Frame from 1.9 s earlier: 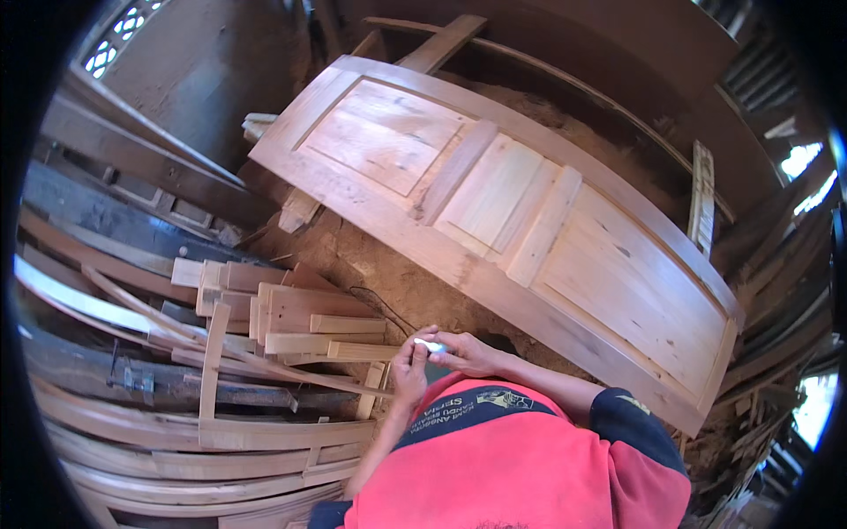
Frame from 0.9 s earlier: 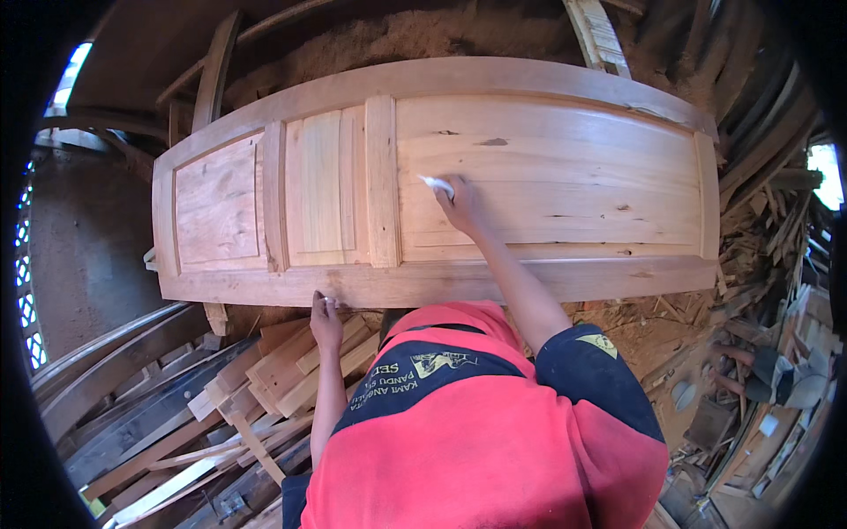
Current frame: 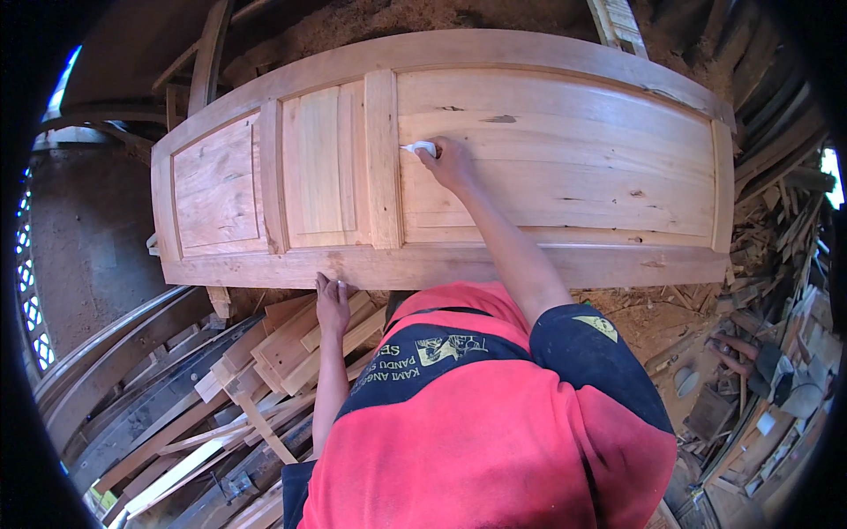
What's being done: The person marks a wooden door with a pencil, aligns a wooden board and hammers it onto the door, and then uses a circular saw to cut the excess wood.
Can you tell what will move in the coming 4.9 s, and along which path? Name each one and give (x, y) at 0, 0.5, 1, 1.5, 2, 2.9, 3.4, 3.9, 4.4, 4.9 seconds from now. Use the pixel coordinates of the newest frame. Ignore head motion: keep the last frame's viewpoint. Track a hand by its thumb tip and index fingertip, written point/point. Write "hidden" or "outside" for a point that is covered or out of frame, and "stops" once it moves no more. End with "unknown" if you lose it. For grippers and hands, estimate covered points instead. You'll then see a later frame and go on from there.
small white glue bottle: (423, 148) (424, 148) (424, 147) (423, 148) (424, 149) (423, 148) (426, 145) (429, 217) (362, 267) (360, 271)
small white bottle cap: (341, 283) (342, 282) (341, 282) (340, 283) (341, 283) (340, 283) (341, 280) (267, 284) (323, 277) (323, 282)
left hand: (344, 283)/(336, 280) (343, 283)/(337, 280) (344, 282)/(337, 279) (343, 283)/(338, 281) (341, 283)/(340, 282) (342, 283)/(339, 281) (342, 281)/(339, 279) (273, 283)/(270, 275) (305, 280)/(314, 263) (309, 287)/(317, 271)
right hand: (419, 151)/(428, 145) (419, 151)/(427, 145) (419, 150)/(429, 147) (418, 152)/(430, 150) (418, 151)/(428, 149) (418, 151)/(426, 150) (421, 149)/(429, 149) (430, 222)/(427, 212) (370, 275)/(365, 258) (366, 282)/(361, 266)

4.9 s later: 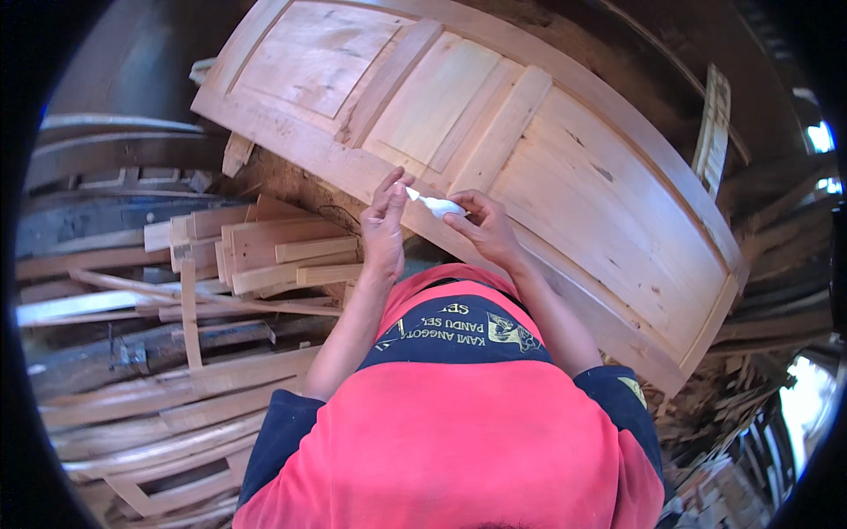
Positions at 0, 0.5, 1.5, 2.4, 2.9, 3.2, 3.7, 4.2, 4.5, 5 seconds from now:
small white glue bottle: (443, 208) (443, 222) (332, 303) (364, 338) hidden hidden hidden hidden hidden hidden
left hand: (398, 187)/(409, 179) (422, 210)/(428, 201) (311, 318)/(313, 318) (365, 341)/(366, 343) (354, 341)/(355, 342) (363, 304)/(367, 311) (364, 258)/(356, 255) (555, 286)/(580, 269) (544, 318)/(583, 302) (546, 306)/(580, 307)
right hand: (444, 221)/(445, 204) (441, 231)/(443, 222) (339, 307)/(331, 300) (400, 272)/(398, 264) (410, 284)/(411, 277) (404, 294)/(405, 285) (522, 321)/(523, 316) (494, 372)/(491, 373) (471, 361)/(470, 359) (471, 369)/(468, 369)

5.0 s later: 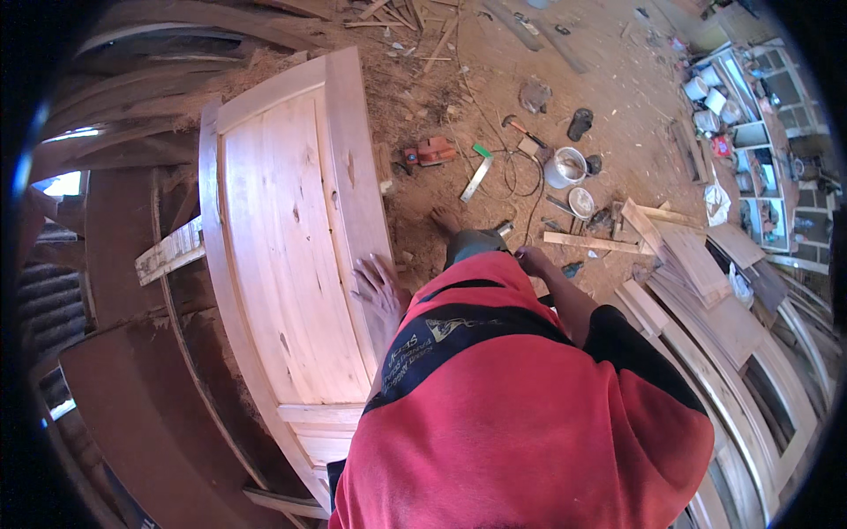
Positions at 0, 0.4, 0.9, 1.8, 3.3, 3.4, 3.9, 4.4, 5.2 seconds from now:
long wooden board with crosspiece: (678, 368) (678, 368) (678, 368) (678, 368) (636, 378) (645, 364) (583, 167) (356, 151) (471, 93)
left hand: (399, 287)/(372, 263) (368, 289)/(356, 266) (346, 257)/(336, 243) (387, 246)/(385, 227) (457, 306)/(450, 294) (475, 297)/(467, 285) (529, 173)/(543, 185) (405, 86)/(413, 87) (411, 86)/(422, 88)
right hand: (511, 260)/(515, 257) (479, 218)/(480, 216) (514, 308)/(517, 313) (555, 376)/(558, 374) (670, 416)/(675, 422) (683, 411)/(692, 416) (683, 355)/(698, 354) (584, 195)/(583, 176) (526, 149)/(532, 143)

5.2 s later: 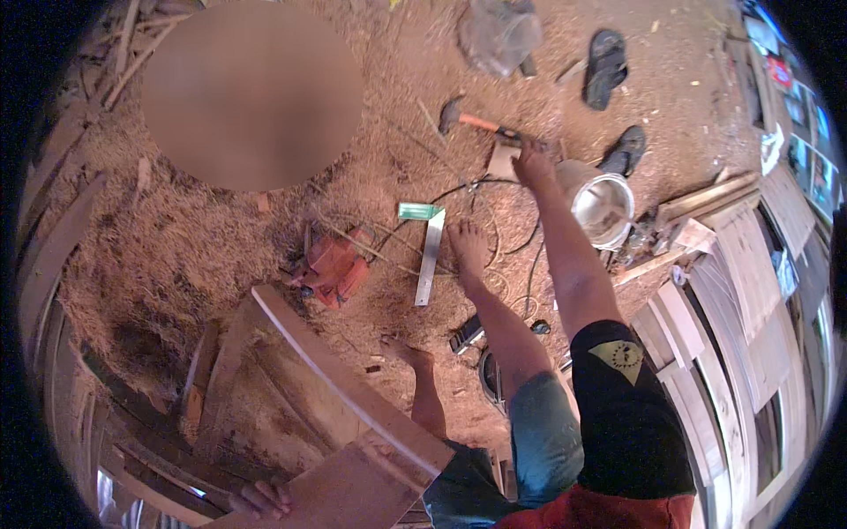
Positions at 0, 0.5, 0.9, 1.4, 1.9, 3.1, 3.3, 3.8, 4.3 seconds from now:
long wooden board with crosspiece: (318, 500) outside outside outside outside outside outside outside outside
claw hammer with orange and black handle: (484, 124) (479, 150) (544, 441) outside outside outside outside outside hidden
left hand: (234, 518)/(243, 506) outside unknown
right hand: (511, 156)/(521, 135) (505, 188)/(515, 177) outside/(552, 511) outside outside outside unknown

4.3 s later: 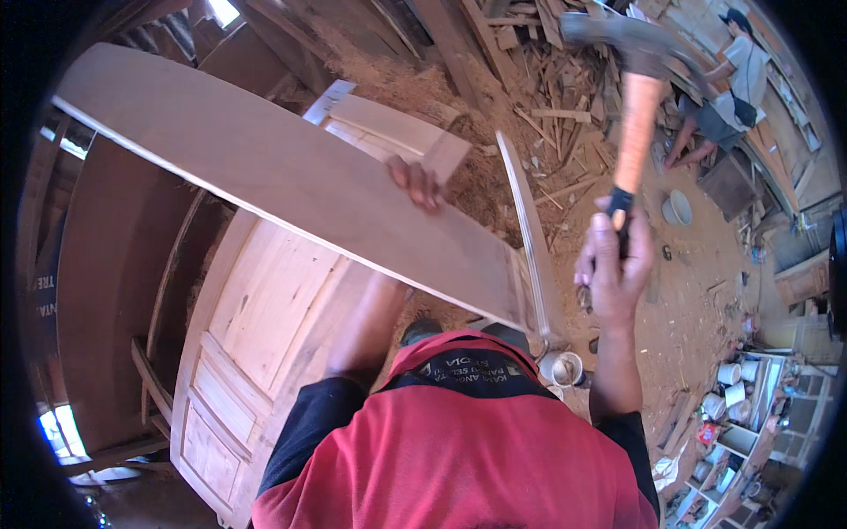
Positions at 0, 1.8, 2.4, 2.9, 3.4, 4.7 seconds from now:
long wooden board with crosspiece: (298, 179) (378, 134) stops
claw hammer with orange and black handle: (634, 139) (501, 162) (503, 166) (496, 156) stops
left hand: (382, 177)/(403, 184) (379, 142)/(357, 147) stops
right hand: (596, 218)/(596, 209) (480, 180)/(487, 184) (483, 181)/(492, 187) (478, 169)/(489, 174) stops

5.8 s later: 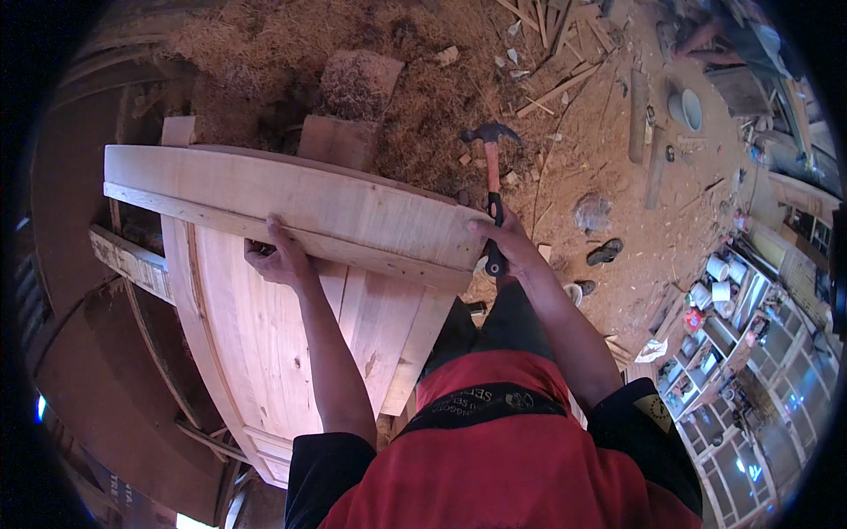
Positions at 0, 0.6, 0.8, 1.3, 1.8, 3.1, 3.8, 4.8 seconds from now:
long wooden board with crosspiece: (291, 208) (293, 209) (293, 208) (296, 208) (286, 204) (285, 200) (251, 194) (231, 193)
claw hammer with orange and black handle: (494, 175) (492, 173) (494, 172) (493, 173) (494, 171) (501, 206) (191, 248) (194, 133)
left hand: (272, 218)/(254, 232) (271, 217)/(254, 231) (272, 217)/(254, 230) (272, 217)/(255, 233) (272, 216)/(250, 235) (322, 177)/(302, 154) (328, 178)/(308, 160) (332, 188)/(304, 154)
right hand: (471, 224)/(479, 207) (469, 224)/(480, 207) (472, 222)/(481, 206) (474, 222)/(481, 207) (474, 221)/(484, 209) (486, 246)/(500, 227) (219, 262)/(214, 250) (203, 145)/(207, 151)

